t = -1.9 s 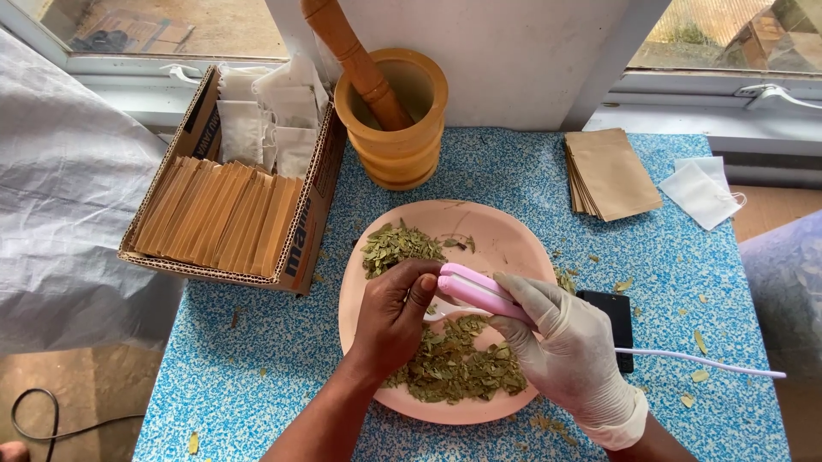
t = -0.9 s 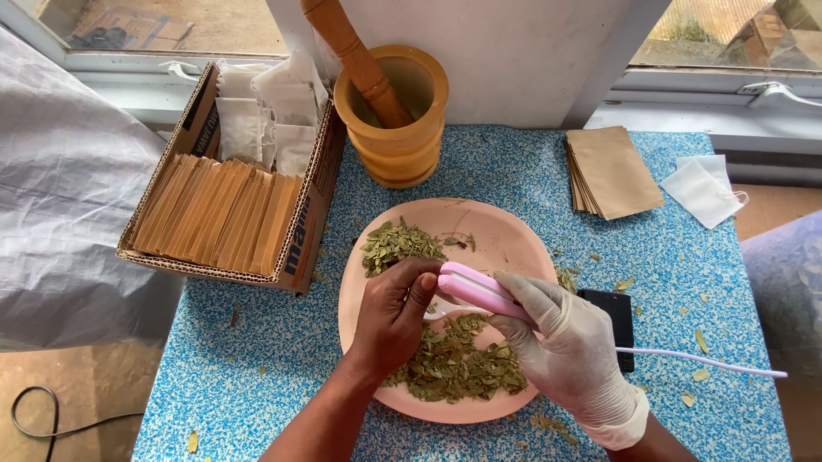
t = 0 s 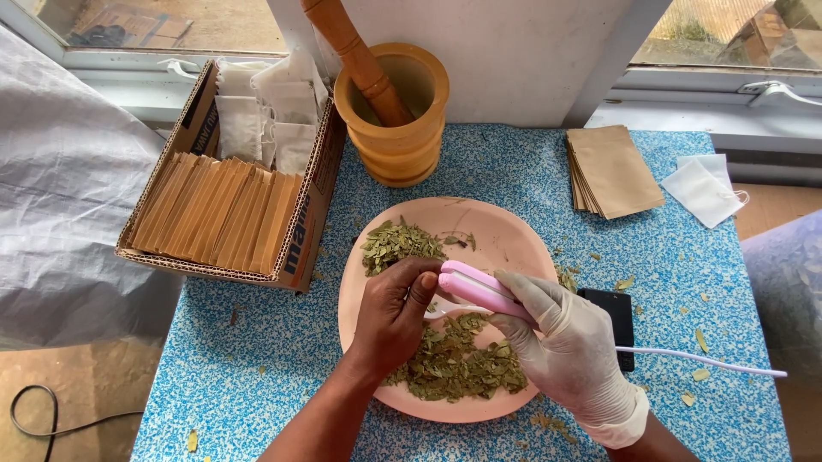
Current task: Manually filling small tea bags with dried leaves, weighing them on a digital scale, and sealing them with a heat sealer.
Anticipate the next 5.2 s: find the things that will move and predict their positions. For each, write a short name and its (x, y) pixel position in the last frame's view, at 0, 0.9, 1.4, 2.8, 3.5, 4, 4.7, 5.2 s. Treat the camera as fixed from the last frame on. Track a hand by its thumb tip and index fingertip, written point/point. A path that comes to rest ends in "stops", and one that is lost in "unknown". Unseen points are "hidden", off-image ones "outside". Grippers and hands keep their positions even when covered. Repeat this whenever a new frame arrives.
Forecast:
pink heat sealer: (495, 293) (494, 292) (495, 293) (497, 293) (511, 293) (667, 264) (734, 297) (750, 301)
filled white tea bag: hidden hidden hidden (416, 298) (448, 262) (443, 269) (457, 255) (465, 234)
left hand: (434, 275)/(449, 268) (433, 274)/(448, 268) (432, 275)/(449, 269) (448, 293)/(452, 272) (446, 287)/(446, 275) (434, 274)/(434, 265) (456, 265)/(454, 255) (464, 233)/(463, 229)
right hand: (496, 313)/(502, 274) (496, 312)/(502, 273) (497, 313)/(502, 273) (498, 312)/(506, 272) (504, 314)/(523, 257) (628, 267)/(650, 229) (680, 294)/(718, 267) (681, 292)/(725, 263)

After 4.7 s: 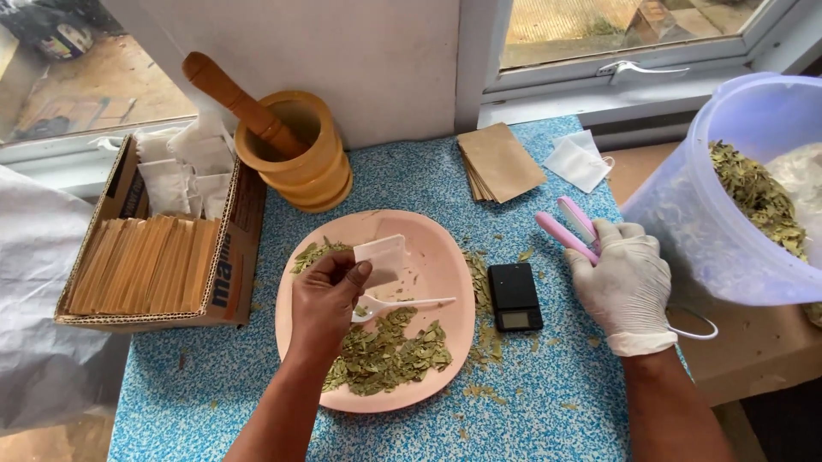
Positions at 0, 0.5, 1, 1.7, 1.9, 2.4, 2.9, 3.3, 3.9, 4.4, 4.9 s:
pink heat sealer: (584, 243) (581, 242) (571, 232) (554, 253) stops
filled white tea bag: (380, 261) (388, 241) (397, 238) (396, 230) stops
brown paper pouch: (501, 162) (501, 162) (501, 162) (501, 162) (499, 160) (491, 165) (365, 268) (339, 265) (332, 272) (310, 250) (334, 243)
left hand: (368, 267)/(367, 259) (374, 239)/(375, 235) (380, 234)/(370, 222) (425, 199)/(414, 189) (418, 201)/(409, 191) (382, 227)/(377, 215) (347, 272)/(327, 232) (317, 265)/(299, 234) (312, 271)/(304, 254) (345, 287)/(310, 249) (344, 288)/(337, 269)
right hand: (570, 253)/(596, 224) (561, 250)/(594, 219) (544, 228)/(566, 199) (523, 178)/(544, 169) (525, 180)/(543, 176) (523, 181)/(529, 171) (396, 249)/(389, 233) (371, 266)/(379, 213) (380, 279)/(382, 226) (357, 289)/(346, 263) (355, 296)/(352, 260)

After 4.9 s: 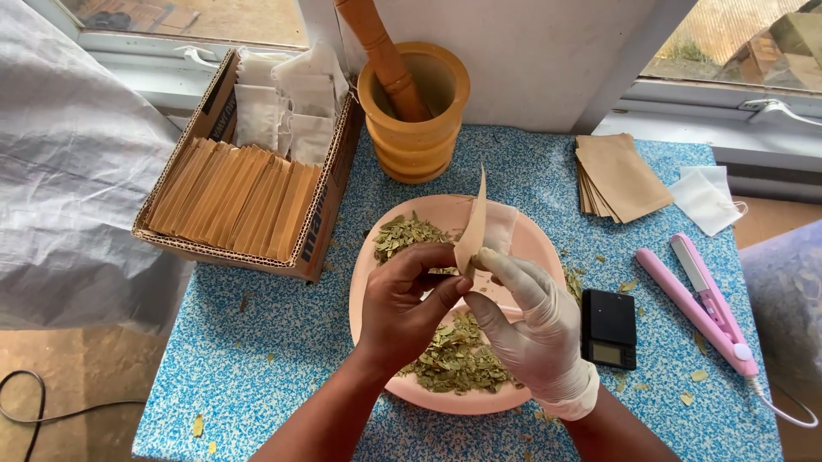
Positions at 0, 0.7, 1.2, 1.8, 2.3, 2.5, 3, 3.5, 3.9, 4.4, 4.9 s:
brown paper pouch: (473, 232) (473, 238) (470, 239) (470, 240) (458, 241) (456, 243) (442, 249) (454, 247) (455, 251) stops
left hand: (468, 283)/(461, 260) (468, 284)/(466, 267) (467, 284)/(465, 271) (469, 280)/(465, 271) (463, 276)/(463, 275) (463, 275)/(460, 280) (449, 270)/(447, 282) (475, 278)/(472, 266) (436, 249)/(418, 209) (437, 262)/(426, 213) (421, 254)/(430, 234)
right hand: (471, 293)/(487, 255) (470, 294)/(482, 261) (471, 294)/(479, 264) (477, 289)/(481, 264) (480, 288)/(476, 281) (486, 288)/(474, 281) (482, 294)/(464, 256) (479, 281)/(479, 258) (499, 268)/(500, 249) (499, 255)/(504, 243) (486, 267)/(490, 251)

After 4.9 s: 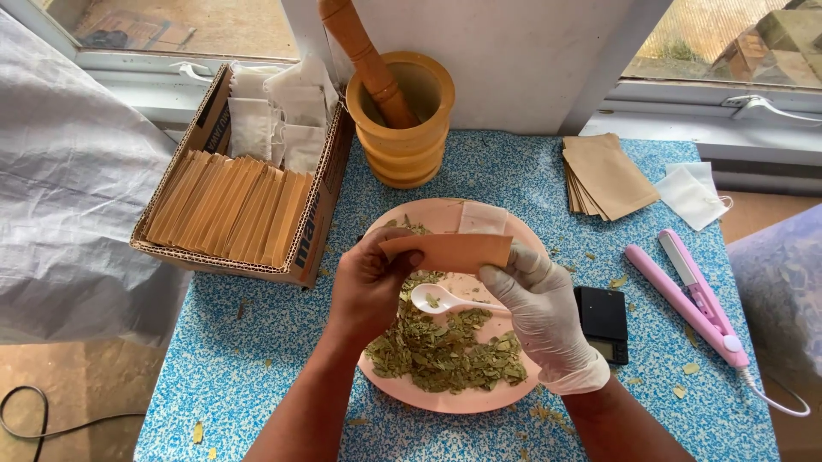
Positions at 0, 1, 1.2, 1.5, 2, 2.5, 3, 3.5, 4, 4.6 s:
brown paper pouch: (448, 252) (453, 258) (453, 259) (448, 270) (446, 274) (446, 270) (450, 268) (446, 302) (439, 291) (431, 287)
left hand: (412, 256)/(419, 236) (405, 252)/(422, 244) (405, 253)/(421, 249) (408, 254)/(417, 251) (401, 248)/(402, 254) (404, 246)/(405, 249) (372, 237)/(380, 212) (429, 334)/(459, 250) (419, 321)/(447, 246) (421, 313)/(438, 244)
right hand: (473, 267)/(477, 251) (475, 276)/(471, 252) (466, 285)/(467, 249) (461, 282)/(460, 254) (468, 283)/(459, 267) (467, 288)/(457, 257) (473, 274)/(469, 241) (494, 284)/(458, 239) (464, 277)/(456, 284) (465, 297)/(447, 296)

